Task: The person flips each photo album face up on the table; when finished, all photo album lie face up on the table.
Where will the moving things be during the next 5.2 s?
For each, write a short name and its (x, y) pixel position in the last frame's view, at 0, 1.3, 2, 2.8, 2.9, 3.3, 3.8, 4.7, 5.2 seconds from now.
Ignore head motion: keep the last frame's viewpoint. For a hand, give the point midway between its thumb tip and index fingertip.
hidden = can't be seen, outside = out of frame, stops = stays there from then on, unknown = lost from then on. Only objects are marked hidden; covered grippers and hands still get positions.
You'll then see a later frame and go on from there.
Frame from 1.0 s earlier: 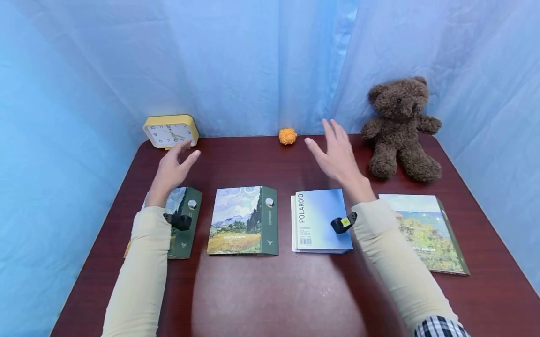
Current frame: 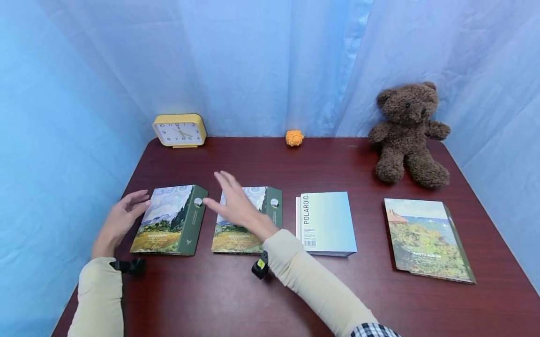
green album with cypress painting cover: (169, 220) (170, 218) (177, 209) (175, 205) (173, 205) (165, 205) (157, 209) (156, 218) (154, 219)
left hand: (155, 195) (163, 203) (179, 197) (175, 182) (171, 182) (160, 182) (148, 190) (142, 204) (144, 188)
right hand: (214, 184) (193, 214) (197, 198) (193, 187) (190, 187) (183, 199) (175, 213) (174, 221) (184, 203)

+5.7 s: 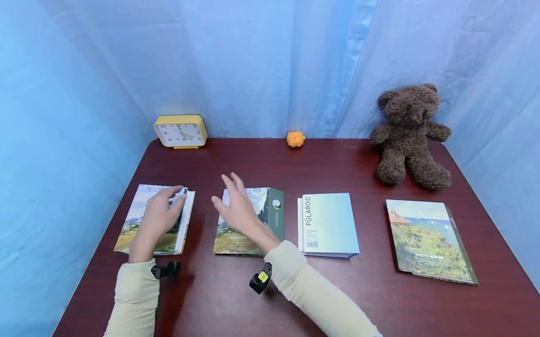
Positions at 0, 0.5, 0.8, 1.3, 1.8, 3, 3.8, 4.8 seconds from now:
green album with cypress painting cover: (250, 221) (250, 221) (249, 221) (251, 220) (254, 216) (245, 209) (227, 215) (223, 221)
left hand: (190, 191) (221, 202) (229, 205) (235, 206) (248, 206) (242, 185) (220, 194) (206, 203)
right hand: (223, 185) (256, 196) (268, 205) (276, 204) (274, 196) (259, 188) (244, 208) (235, 218)

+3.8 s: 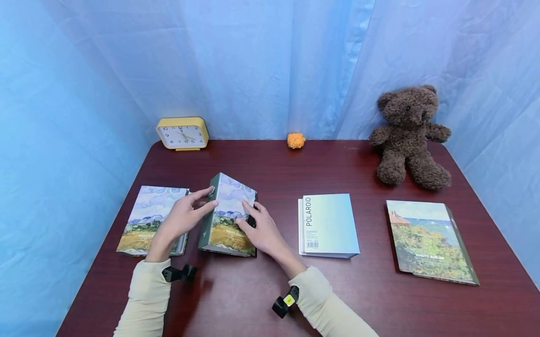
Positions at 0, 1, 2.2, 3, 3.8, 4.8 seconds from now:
green album with cypress painting cover: (228, 215) (224, 222) (217, 224) stops
blue Polaroid album: (328, 225) (328, 225) (328, 225) (328, 225) (329, 222) (322, 213)
left hand: (221, 194) (207, 204) (254, 203) (306, 216) (312, 216) (316, 203)
right hand: (245, 209) (236, 219) (296, 198) (349, 209) (351, 206) (332, 196)

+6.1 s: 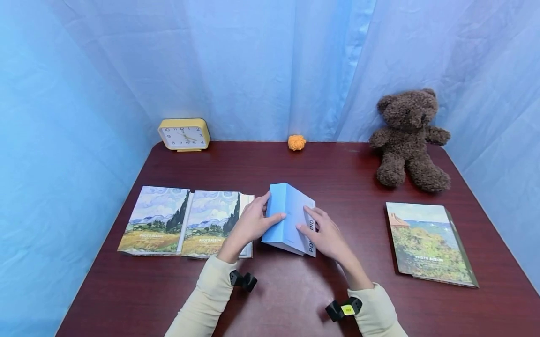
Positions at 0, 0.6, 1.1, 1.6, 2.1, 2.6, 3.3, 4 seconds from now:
blue Polaroid album: (289, 219) (297, 222) (298, 222) (299, 225) stops
left hand: (282, 201) (287, 209) (288, 210) (288, 213) (290, 206) (321, 207) (366, 224) (391, 236)
right hand: (305, 215) (311, 214) (312, 214) (311, 214) (323, 213) (365, 212) (435, 217) (452, 230)

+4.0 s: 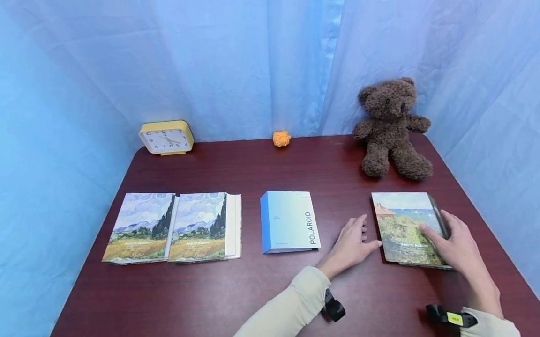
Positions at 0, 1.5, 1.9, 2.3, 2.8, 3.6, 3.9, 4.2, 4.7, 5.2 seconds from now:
olive album with seaside painting cover: (412, 229) (408, 223) (405, 219) (402, 215) (394, 212) (372, 211) (360, 212) (363, 215) (369, 218) (375, 220)
left hand: (376, 226) (391, 222) (396, 218) (391, 212) (384, 203) (368, 194) (364, 194) (359, 198) (358, 203) (359, 208)
right hand: (434, 216) (434, 209) (431, 206) (429, 202) (413, 196) (384, 199) (374, 206) (376, 207) (381, 208) (383, 210)

